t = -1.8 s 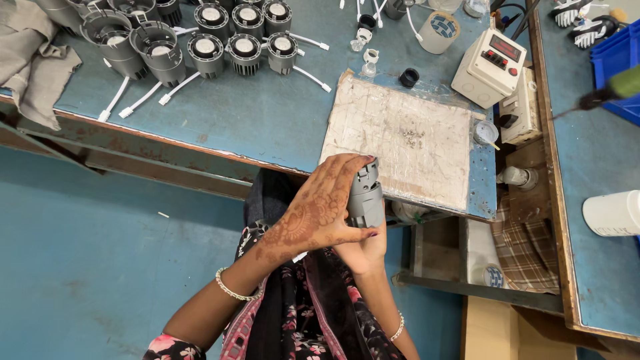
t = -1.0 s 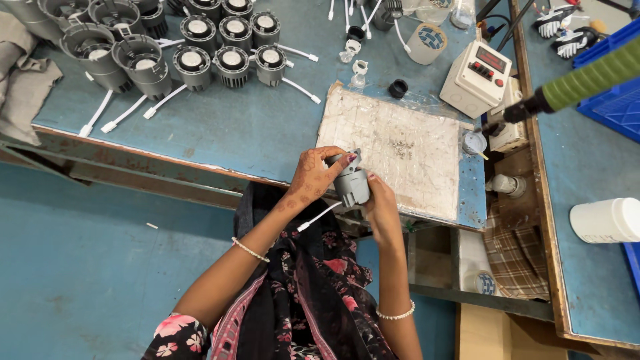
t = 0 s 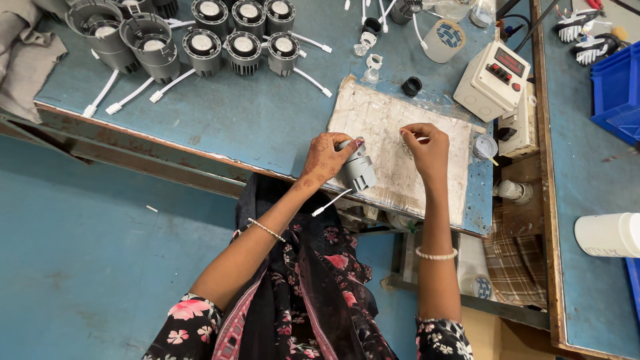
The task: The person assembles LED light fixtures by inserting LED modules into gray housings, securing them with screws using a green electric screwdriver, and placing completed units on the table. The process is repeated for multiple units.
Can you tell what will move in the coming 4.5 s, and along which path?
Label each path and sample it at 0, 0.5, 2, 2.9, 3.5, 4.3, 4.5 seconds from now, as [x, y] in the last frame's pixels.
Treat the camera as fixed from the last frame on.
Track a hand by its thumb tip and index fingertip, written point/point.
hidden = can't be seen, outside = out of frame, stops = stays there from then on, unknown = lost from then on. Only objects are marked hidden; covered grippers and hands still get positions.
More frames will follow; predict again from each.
green electric screwdriver: outside outside [639, 145] [430, 105] [442, 84] stops
right hand: [401, 132]/[402, 130] [361, 157]/[361, 149] outside [529, 85]/[457, 52] [495, 90]/[438, 82] [481, 91]/[428, 85] [478, 95]/[427, 84]

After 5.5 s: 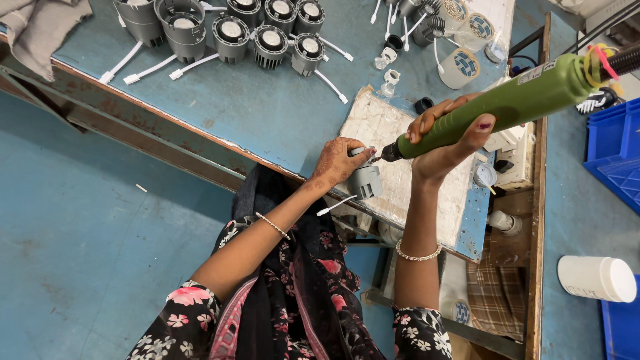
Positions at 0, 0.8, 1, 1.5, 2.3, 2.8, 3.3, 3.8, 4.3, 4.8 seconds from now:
gray light fixture with white cable: [365, 176] [366, 175] [366, 176] [366, 177] [367, 176] [370, 186] [355, 211] [341, 214] [263, 90] [235, 57]
green electric screwdriver: [490, 110] [495, 111] [493, 112] [492, 112] [590, 134] outside stops
left hand: [373, 152]/[366, 156] [375, 151]/[367, 155] [375, 151]/[366, 155] [376, 152]/[367, 154] [378, 156]/[374, 153] [375, 177]/[377, 168] [397, 193]/[407, 180] [372, 188]/[362, 161] [287, 119]/[257, 72] [251, 83]/[220, 45]
right hand: [490, 125]/[454, 109] [486, 128]/[454, 112] [484, 128]/[452, 112] [479, 129]/[450, 111] [605, 138]/[548, 120] [403, 196]/[432, 180] [339, 229]/[356, 198] [322, 236]/[338, 205] [344, 197]/[370, 169] [345, 162]/[352, 147]

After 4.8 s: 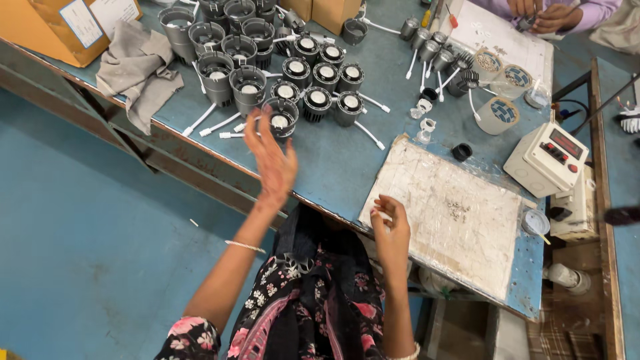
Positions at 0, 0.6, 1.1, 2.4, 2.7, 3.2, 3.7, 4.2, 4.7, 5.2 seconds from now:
round finned LED module with white cable: [347, 109] [356, 106] [384, 166] [406, 208] [406, 211] [409, 214] [408, 227] [408, 227] [401, 228] [397, 216]
gray ring housing: [354, 32] [354, 32] [354, 32] [354, 32] [354, 32] [370, 28] [459, 169] [419, 234] [422, 229] [424, 213]
left hand: [292, 141]/[268, 113] [332, 163]/[329, 145] [330, 163]/[330, 148] [402, 209]/[407, 171] [402, 64]/[399, 47] [370, 47]/[367, 44] [423, 174]/[423, 175] [401, 226]/[411, 210] [401, 220]/[411, 196] [400, 239]/[401, 192]
right hand: [375, 209]/[382, 195] [344, 111]/[366, 95] [373, 182]/[410, 154] [428, 197]/[418, 196] [429, 200]/[418, 202] [430, 205]/[417, 207] [450, 207]/[449, 192] [434, 243]/[419, 234] [403, 235]/[430, 203] [410, 230]/[425, 192]

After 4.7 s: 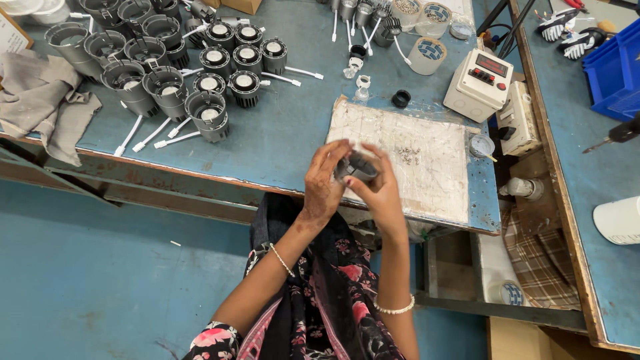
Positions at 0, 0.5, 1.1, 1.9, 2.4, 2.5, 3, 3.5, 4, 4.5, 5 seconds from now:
gray ring housing: [360, 166] [363, 152] [354, 152] [350, 163] [349, 168] [348, 169] [338, 174] [343, 163] stops
left hand: [346, 168]/[345, 141] [356, 188]/[345, 143] [354, 188]/[346, 153] [346, 197]/[340, 161] [346, 199]/[343, 167] [347, 199]/[342, 166] [347, 198]/[341, 164] [349, 188]/[342, 153] stops
right hand: [348, 179]/[367, 142] [360, 175]/[364, 135] [355, 175]/[355, 135] [353, 182]/[359, 159] [351, 188]/[355, 166] [352, 188]/[356, 168] [337, 187]/[347, 154] [354, 170]/[351, 146] [361, 161]/[351, 138] [350, 161]/[349, 134] [347, 172]/[353, 139]

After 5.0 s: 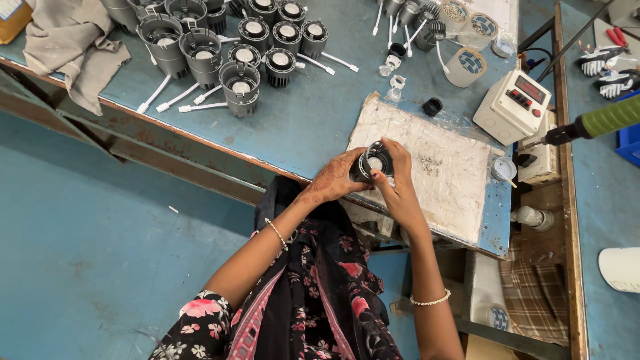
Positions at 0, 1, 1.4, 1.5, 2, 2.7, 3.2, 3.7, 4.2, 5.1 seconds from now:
round finned LED module with white cable: [364, 168] [377, 214] [375, 215] [376, 215] [380, 195] [374, 188] stops
gray ring housing: [378, 160] [378, 187] [375, 185] [376, 185] [379, 174] [375, 168] stops
left hand: [372, 188]/[366, 150] [388, 188]/[386, 155] [388, 187]/[391, 168] [388, 187]/[391, 169] [386, 169]/[389, 166] [372, 216]/[383, 153] [370, 212]/[380, 154] [375, 212]/[380, 154] stops
right hand: [373, 171]/[386, 139] [363, 219]/[430, 172] [357, 223]/[422, 174] [358, 223]/[421, 175] [365, 196]/[400, 157] [361, 191]/[386, 156] [364, 190]/[388, 156] [421, 162]/[423, 159] [421, 158]/[425, 161] [382, 173]/[384, 169]

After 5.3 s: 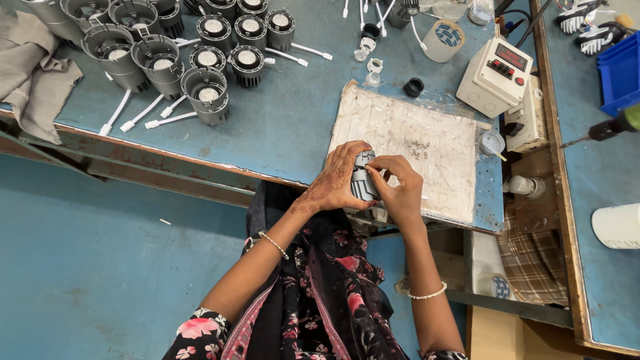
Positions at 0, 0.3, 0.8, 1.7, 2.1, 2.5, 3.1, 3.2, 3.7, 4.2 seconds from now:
green electric screwdriver: [618, 125] [618, 125] [618, 125] outside [629, 135] [548, 104] [469, 71] [466, 69] [460, 72] [485, 74]
right hand: [370, 168]/[371, 162] [370, 171]/[370, 164] [370, 176]/[369, 167] outside outside [617, 130]/[523, 94] [504, 121]/[451, 94] [503, 121]/[450, 97] [502, 125]/[448, 98] [520, 121]/[462, 95]

